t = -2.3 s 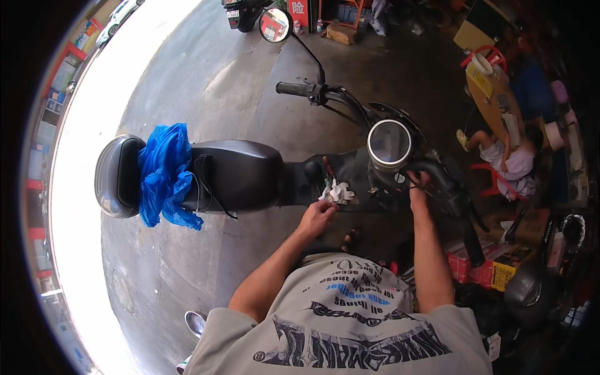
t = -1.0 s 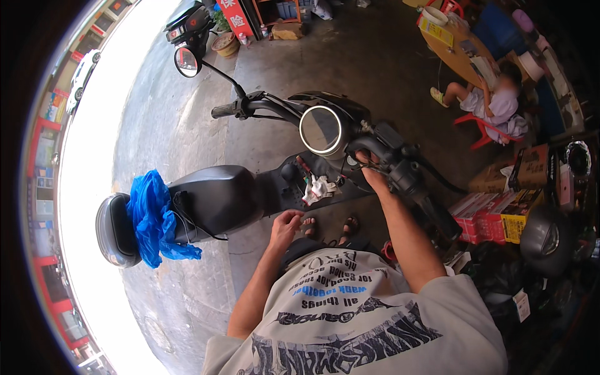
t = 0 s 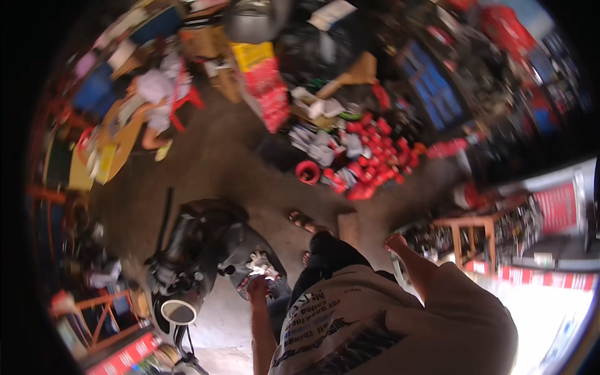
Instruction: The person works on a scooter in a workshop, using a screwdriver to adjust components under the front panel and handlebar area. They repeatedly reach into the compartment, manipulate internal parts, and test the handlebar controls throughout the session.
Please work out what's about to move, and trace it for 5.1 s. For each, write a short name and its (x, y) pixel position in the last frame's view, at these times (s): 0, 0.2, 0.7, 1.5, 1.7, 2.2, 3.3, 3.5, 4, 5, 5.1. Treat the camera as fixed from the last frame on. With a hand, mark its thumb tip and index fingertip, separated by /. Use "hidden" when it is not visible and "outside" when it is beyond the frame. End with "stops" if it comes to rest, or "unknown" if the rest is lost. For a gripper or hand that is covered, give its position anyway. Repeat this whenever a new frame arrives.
red-handled pliers: hidden hidden hidden hidden hidden hidden (301, 214) (249, 245) (225, 272) stops
scooter handlebar with round display: (178, 309) (178, 309) (178, 309) (178, 309) (178, 309) (178, 309) (178, 309) (178, 309) (178, 309) (150, 273) (150, 273)
left hand: (263, 278)/(265, 276) (287, 275)/(289, 273) (313, 242)/(314, 243) (317, 276)/(321, 282) (330, 284)/(333, 288) (370, 269)/(370, 270) (274, 283)/(276, 279) (267, 290)/(269, 287) (213, 302)/(212, 301) (196, 216)/(188, 208) (196, 216)/(187, 209)
right hand: (390, 247)/(392, 247) (397, 315)/(396, 318) (405, 324)/(403, 321) (505, 231)/(508, 235) (506, 233)/(510, 236) (510, 236)/(512, 236) (329, 220)/(320, 221) (270, 245)/(267, 251) (240, 265)/(240, 273) (229, 266)/(231, 274) (228, 266)/(231, 274)

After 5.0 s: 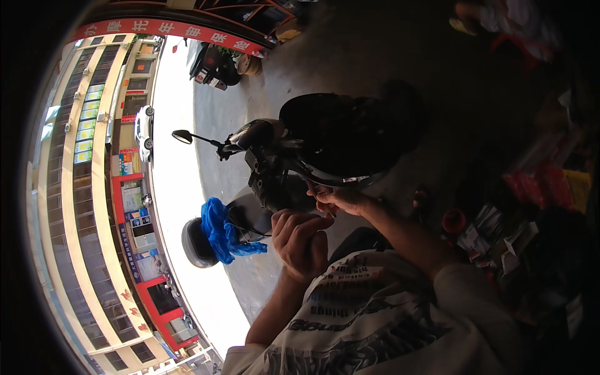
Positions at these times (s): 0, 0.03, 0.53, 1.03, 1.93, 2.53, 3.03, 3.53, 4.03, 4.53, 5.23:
red-handled pliers: (314, 190) (314, 192) (341, 195) (309, 181) (315, 184) (312, 186) (316, 178) (317, 176) (316, 177) (317, 181) (321, 190)
scooter handlebar with round display: (256, 145) (256, 146) (254, 150) (255, 149) (251, 152) (250, 155) (246, 158) (244, 159) (232, 163) (257, 144) (257, 144)
left hand: (319, 229)/(324, 220) (319, 229)/(324, 219) (318, 225)/(321, 213) (315, 224)/(322, 214) (319, 228)/(325, 217) (314, 225)/(323, 216) (315, 227)/(323, 218) (315, 228)/(323, 218) (317, 235)/(321, 223) (277, 183)/(277, 175) (276, 166)/(283, 161)
right hand: (317, 195)/(311, 195) (317, 194)/(311, 195) (340, 203)/(332, 203) (320, 199)/(311, 194) (320, 191)/(312, 187) (317, 194)/(310, 194) (326, 188)/(321, 190) (330, 182)/(327, 187) (332, 185)/(328, 189) (324, 196)/(317, 195) (327, 198)/(320, 194)

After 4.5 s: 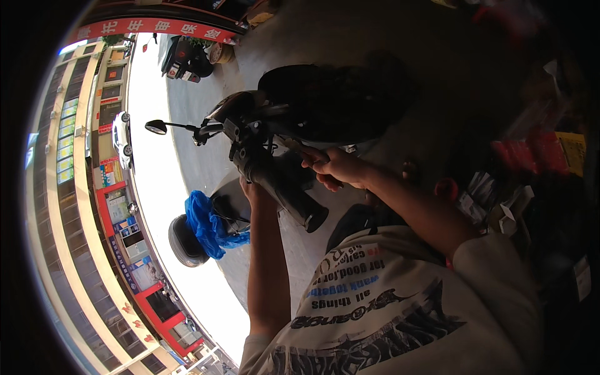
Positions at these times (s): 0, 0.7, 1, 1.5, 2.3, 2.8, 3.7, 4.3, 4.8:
red-handled pliers: (305, 152) (310, 162) (309, 166) (312, 163) (315, 163) (313, 173) (331, 123) (323, 145) (333, 149)
left hand: (261, 161)/(260, 152) (259, 144)/(266, 137) (258, 143)/(265, 136) (273, 148)/(269, 136) (272, 147)/(271, 137) (277, 145)/(278, 136) (279, 131)/(293, 130) (280, 134)/(279, 135) (275, 131)/(285, 134)
right hand: (314, 168)/(307, 168) (319, 170)/(309, 167) (318, 171)/(306, 167) (308, 159)/(307, 172) (309, 160)/(315, 170) (311, 165)/(314, 175) (335, 138)/(339, 143) (338, 142)/(335, 149) (352, 157)/(356, 162)

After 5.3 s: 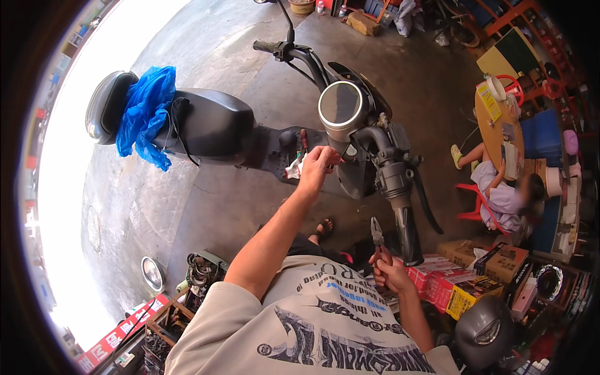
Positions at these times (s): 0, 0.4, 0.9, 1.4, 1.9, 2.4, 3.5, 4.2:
red-handled pliers: (379, 241) (334, 225) (310, 215) (304, 205) (305, 167) (297, 159) hidden hidden
left hand: (332, 150)/(336, 155) (309, 195)/(313, 200) (287, 188)/(287, 193) (280, 168)/(279, 171) (268, 202)/(267, 201) (263, 215)/(263, 215) (328, 146)/(340, 145) (311, 162)/(320, 163)
right hand: (377, 260)/(373, 260) (339, 243)/(335, 245) (314, 232)/(312, 232) (306, 221)/(305, 221) (303, 178)/(307, 177) (312, 202)/(316, 195) (375, 235)/(372, 233) (385, 197)/(381, 194)

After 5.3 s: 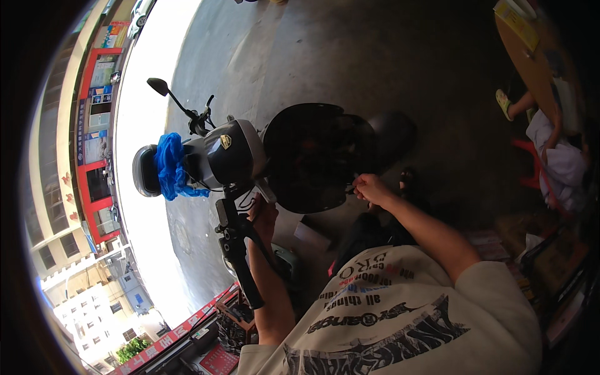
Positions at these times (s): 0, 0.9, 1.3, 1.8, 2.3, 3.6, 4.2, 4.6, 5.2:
scooter handlebar with round display: (231, 156) (231, 156) (230, 158) (229, 176) (232, 180) (252, 169) stops
left hand: (260, 199)/(264, 198) (269, 259)/(274, 254) (251, 278)/(246, 271) (229, 275)/(229, 274) (225, 269)/(222, 267) (334, 278)/(334, 276) (301, 279)/(303, 277) (291, 281)/(293, 279) (258, 279)/(260, 276)
right hand: (357, 186)/(353, 185) (293, 158)/(289, 157) (293, 160)/(287, 157) (290, 169)/(284, 167) (289, 174)/(284, 171) (413, 178)/(410, 178) (382, 204)/(384, 204) (342, 215)/(347, 215) (314, 220)/(317, 221)

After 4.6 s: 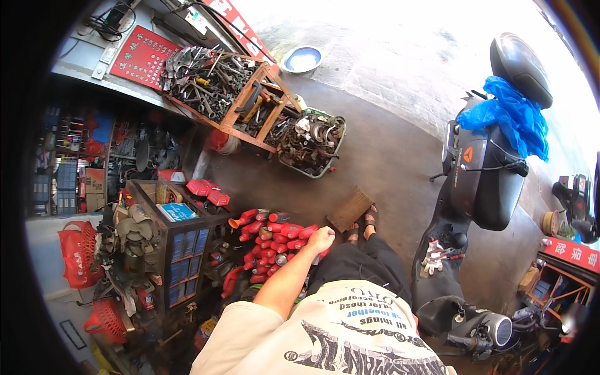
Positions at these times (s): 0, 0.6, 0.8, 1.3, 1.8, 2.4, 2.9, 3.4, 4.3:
left hand: (333, 236)/(333, 233) (340, 187)/(340, 186) (322, 193)/(323, 192) (272, 204)/(276, 205) (256, 169)/(258, 169) (241, 114)/(242, 111) (250, 105)/(251, 104) (256, 101)/(257, 101) (243, 104)/(247, 105)
right hand: (407, 310)/(404, 311) (409, 283)/(406, 284) (414, 279)/(411, 279) (401, 202)/(401, 203) (272, 97)/(272, 102) (267, 99)/(274, 99) (268, 98)/(280, 96) (281, 104)/(290, 98) (277, 95)/(289, 96)

